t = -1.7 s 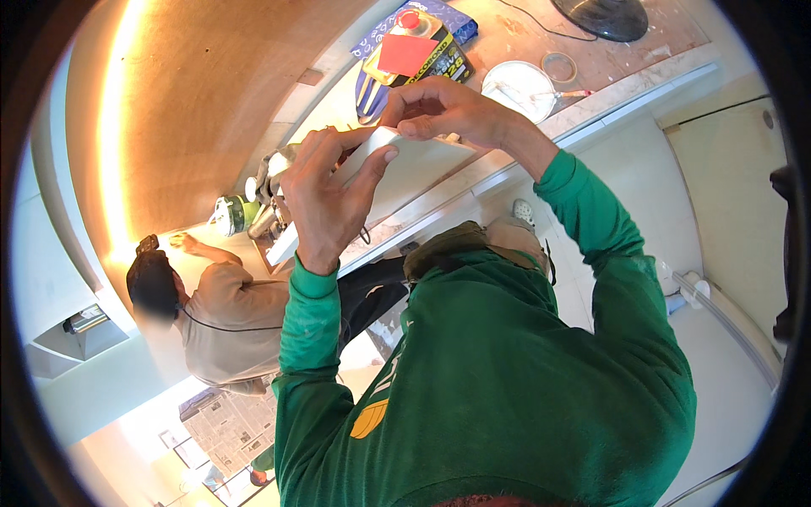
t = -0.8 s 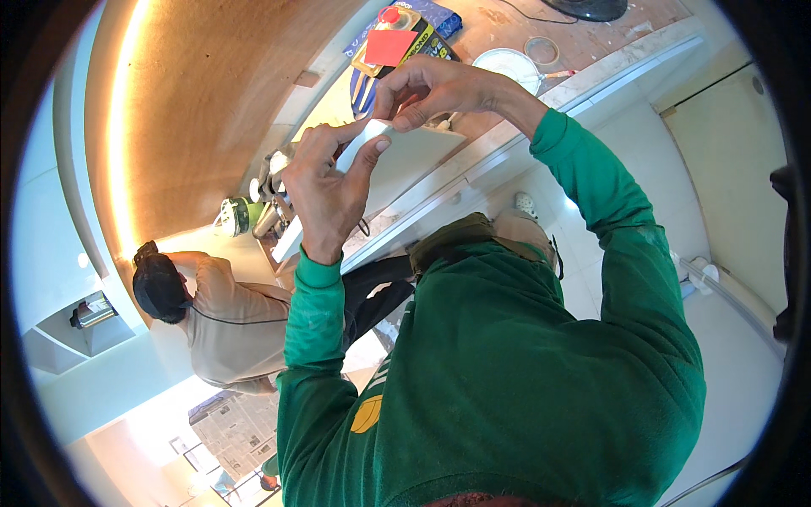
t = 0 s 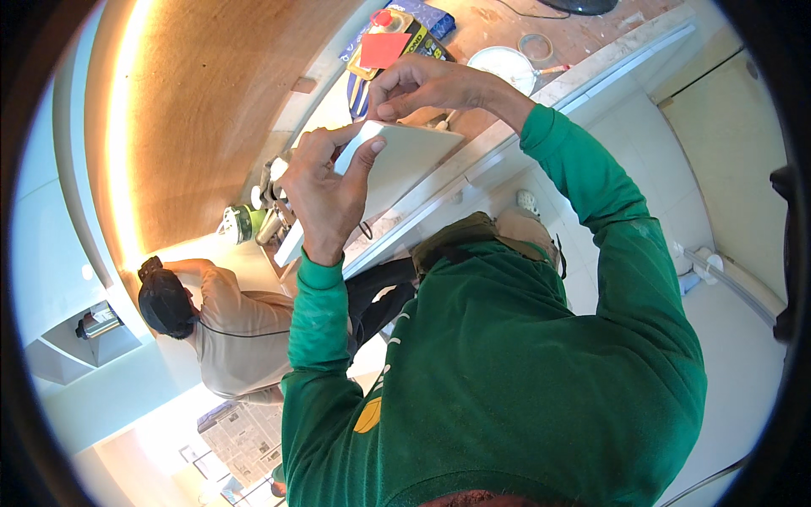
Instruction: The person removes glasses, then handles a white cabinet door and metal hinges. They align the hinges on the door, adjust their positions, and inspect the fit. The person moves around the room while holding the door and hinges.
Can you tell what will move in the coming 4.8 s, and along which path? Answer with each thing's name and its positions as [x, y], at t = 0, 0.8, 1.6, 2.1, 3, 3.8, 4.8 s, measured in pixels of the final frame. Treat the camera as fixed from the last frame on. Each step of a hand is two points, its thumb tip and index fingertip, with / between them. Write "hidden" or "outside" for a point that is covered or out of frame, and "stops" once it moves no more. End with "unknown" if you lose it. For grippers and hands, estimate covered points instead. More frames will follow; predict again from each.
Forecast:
white cabinet door with metal hinges: [390, 165] [371, 149] [372, 141] [328, 203] [342, 173] [375, 421] [378, 450]
left hand: [377, 139]/[358, 129] [366, 122]/[345, 109] [369, 115]/[346, 104] [397, 129]/[372, 108] [279, 234]/[262, 225] [374, 436]/[363, 442] [410, 445]/[413, 435]
right hand: [380, 123]/[376, 125] [374, 109]/[375, 98] [378, 91]/[381, 94] [402, 94]/[400, 98] [389, 64]/[389, 38] [364, 409]/[349, 390] [344, 461]/[330, 444]

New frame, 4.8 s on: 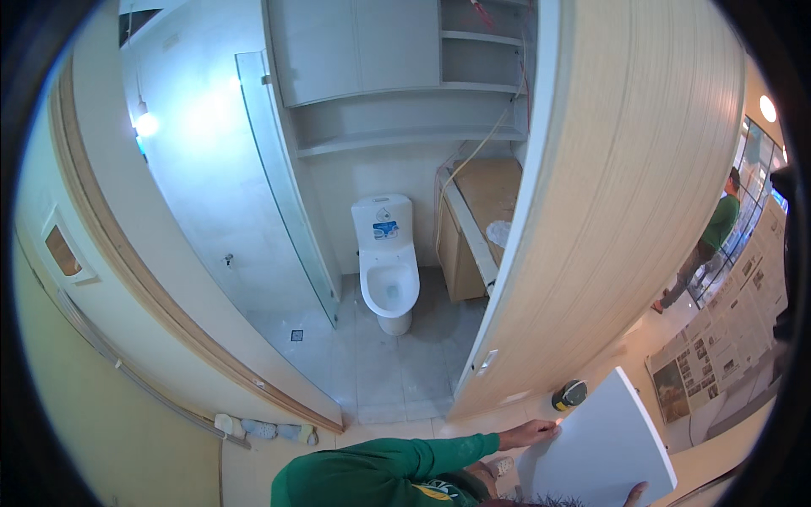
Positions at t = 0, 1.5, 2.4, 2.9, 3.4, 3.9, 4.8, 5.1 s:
white cabinet door with metal hinges: [598, 450] [677, 375] [687, 358] [678, 355] [642, 350] [618, 341] [604, 346] [611, 337]
left hand: [558, 432]/[554, 438] [677, 365]/[672, 375] [669, 323]/[662, 333] [677, 339]/[670, 343] [647, 346]/[639, 347] [622, 342]/[614, 340] [603, 343]/[596, 344] [613, 338]/[605, 337]
right hand: [637, 482]/[653, 483] [681, 394]/[688, 383] [705, 369]/[706, 359] [690, 373]/[690, 363] [682, 420]/[684, 413] [677, 421]/[678, 418] [677, 412]/[676, 410] [676, 406]/[676, 406]

